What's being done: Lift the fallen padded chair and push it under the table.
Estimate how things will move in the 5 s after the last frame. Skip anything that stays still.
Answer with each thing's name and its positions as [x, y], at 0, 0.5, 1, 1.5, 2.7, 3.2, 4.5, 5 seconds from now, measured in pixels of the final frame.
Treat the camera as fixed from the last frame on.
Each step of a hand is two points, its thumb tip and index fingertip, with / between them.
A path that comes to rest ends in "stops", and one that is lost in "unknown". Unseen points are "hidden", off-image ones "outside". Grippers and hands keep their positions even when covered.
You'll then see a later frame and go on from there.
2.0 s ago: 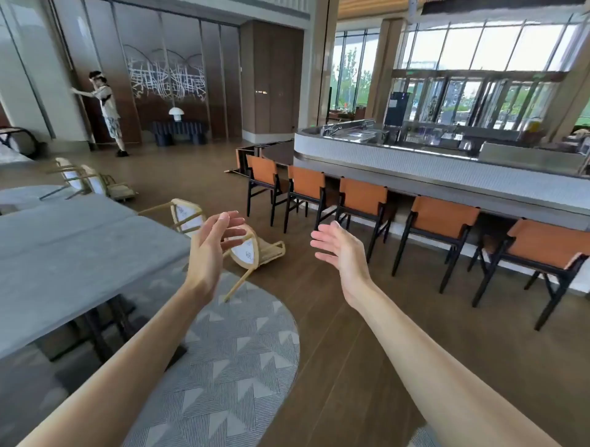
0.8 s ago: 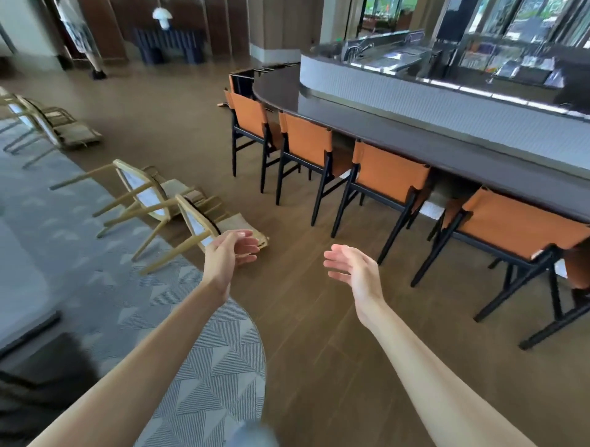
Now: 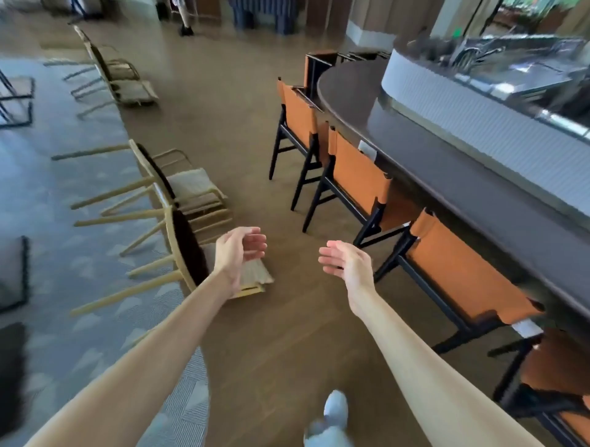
wooden armchair with dark padded seat and striped cushion: [194, 258] [194, 258] [194, 258] [194, 258] [200, 277] [199, 274] [115, 238] [63, 234]
left hand: [247, 235]/[260, 234] [233, 205]/[240, 201] [235, 206]/[238, 203] [223, 214]/[224, 212] [265, 265]/[261, 268] [265, 264]/[263, 268] [171, 224]/[176, 236] [106, 224]/[115, 241]
right hand: [337, 244]/[325, 246] [284, 173]/[278, 180] [255, 169]/[252, 176] [227, 182]/[226, 186] [249, 254]/[253, 264] [248, 252]/[252, 262] [161, 212]/[172, 213] [102, 208]/[118, 212]

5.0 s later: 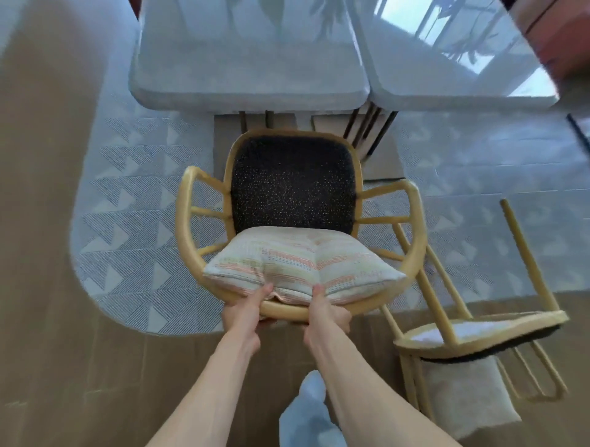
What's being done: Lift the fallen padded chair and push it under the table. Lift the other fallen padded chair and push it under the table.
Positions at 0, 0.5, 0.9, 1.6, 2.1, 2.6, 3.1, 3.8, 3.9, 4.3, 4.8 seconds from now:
wooden armchair with dark padded seat and striped cushion: [295, 226] [295, 195] [292, 201] [280, 201] [279, 204] [280, 207] [280, 207] [273, 199] [267, 191] stops
left hand: [276, 286]/[258, 292] [280, 218]/[263, 228] [279, 224]/[264, 229] [219, 222]/[227, 240] [237, 232]/[229, 242] [254, 230]/[250, 232] [258, 231]/[257, 229] [239, 200]/[236, 199] [275, 175]/[279, 171] [442, 260]/[452, 256] outside
right hand: [317, 281]/[320, 300] [313, 220]/[325, 241] [329, 224]/[334, 231] [371, 235]/[375, 237] [345, 233]/[363, 240] [331, 232]/[333, 223] [334, 229]/[338, 218] [388, 203]/[400, 206] [423, 199]/[425, 199] outside outside

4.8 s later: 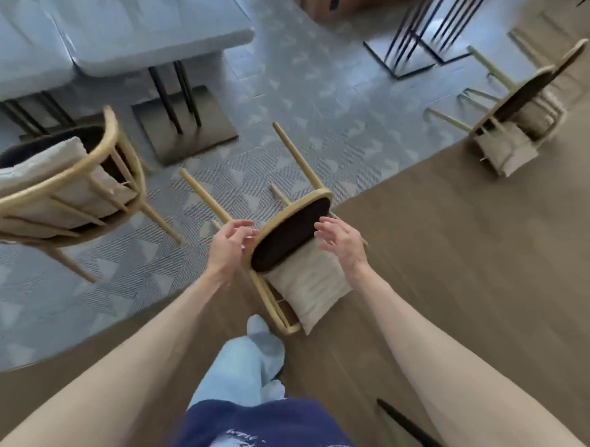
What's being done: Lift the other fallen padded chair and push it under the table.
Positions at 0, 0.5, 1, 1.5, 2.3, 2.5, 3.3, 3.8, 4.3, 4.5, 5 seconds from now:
wooden armchair with dark padded seat and striped cushion: [295, 247] [295, 247] [295, 247] [295, 247] [295, 247] [295, 247] [309, 255] [327, 231] [297, 185] [286, 172] [265, 147]
left hand: [245, 231]/[252, 226] [304, 244]/[311, 241] [341, 273]/[344, 270] [349, 314]/[350, 311] [346, 315]/[346, 316] [337, 313]/[336, 313] [336, 312]/[335, 312] [360, 296]/[359, 297] [330, 223]/[325, 231] [319, 203]/[312, 211] [284, 159]/[282, 169]
right hand: [326, 227]/[318, 222] [378, 236]/[371, 235] [390, 234]/[382, 236] [369, 275]/[366, 279] [357, 300]/[355, 302] [347, 303]/[345, 305] [353, 295]/[350, 293] [384, 272]/[384, 273] [356, 200]/[361, 202] [344, 182]/[346, 187] [312, 142]/[314, 146]

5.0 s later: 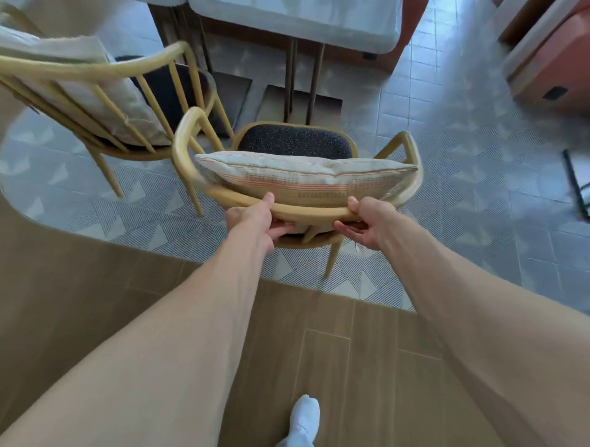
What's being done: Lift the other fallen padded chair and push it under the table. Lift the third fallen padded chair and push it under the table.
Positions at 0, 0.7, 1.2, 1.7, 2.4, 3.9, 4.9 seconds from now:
wooden armchair with dark padded seat and striped cushion: [300, 175] [300, 164] [290, 151] [297, 155] [276, 100] [275, 78] outside
left hand: [276, 198]/[259, 208] [264, 168]/[268, 190] [239, 170]/[246, 183] [255, 180]/[239, 196] [214, 116]/[198, 124] [220, 106]/[211, 111] outside
right hand: [343, 204]/[347, 212] [370, 189]/[357, 211] [344, 199]/[333, 208] [343, 200]/[358, 211] [292, 144]/[320, 153] [291, 132]/[303, 144] outside

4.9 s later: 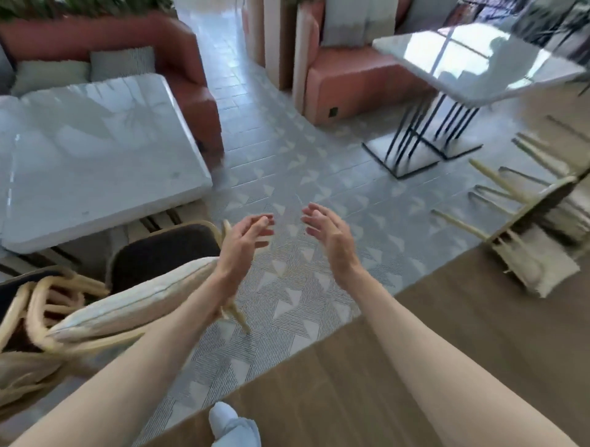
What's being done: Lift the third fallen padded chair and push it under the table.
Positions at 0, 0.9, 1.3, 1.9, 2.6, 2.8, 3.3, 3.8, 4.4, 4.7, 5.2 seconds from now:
wooden armchair with dark padded seat and striped cushion: [525, 235] [525, 235] [525, 235] [525, 235] [525, 235] [525, 235] [525, 235] [525, 235] [539, 245] [571, 219] outside
left hand: [262, 221]/[272, 220] outside outside outside outside outside outside [556, 286]/[555, 285] [571, 281]/[560, 280] outside outside
right hand: [314, 214]/[306, 206] outside outside outside outside outside outside [566, 283]/[563, 281] [579, 275]/[576, 269] outside outside

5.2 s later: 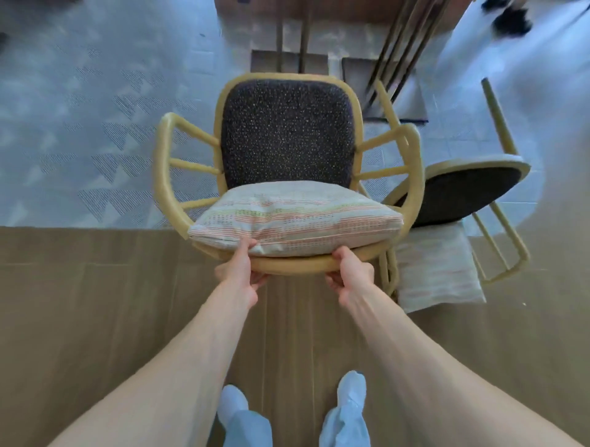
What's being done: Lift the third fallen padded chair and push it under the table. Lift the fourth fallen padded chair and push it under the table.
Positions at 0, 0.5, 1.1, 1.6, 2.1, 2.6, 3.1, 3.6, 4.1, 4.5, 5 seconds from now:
wooden armchair with dark padded seat and striped cushion: [290, 182] [290, 117] [289, 95] [292, 83] [289, 62] [284, 78] [286, 57] [294, 62] [292, 68] [287, 78] [287, 78]
left hand: [259, 239]/[248, 250] [261, 124]/[244, 141] [264, 104]/[258, 121] [260, 88]/[248, 126] [220, 76]/[217, 122] [256, 104]/[241, 107] [256, 58]/[245, 66] [265, 54]/[261, 64] [251, 41]/[251, 67] outside [543, 110]/[530, 135]
right hand: [333, 251]/[338, 257] [334, 139]/[339, 149] [334, 118]/[341, 128] [332, 111]/[341, 130] [360, 79]/[364, 114] [327, 121]/[331, 127] [322, 73]/[326, 81] [329, 66]/[329, 70] [329, 59]/[333, 70] outside/[405, 5] outside

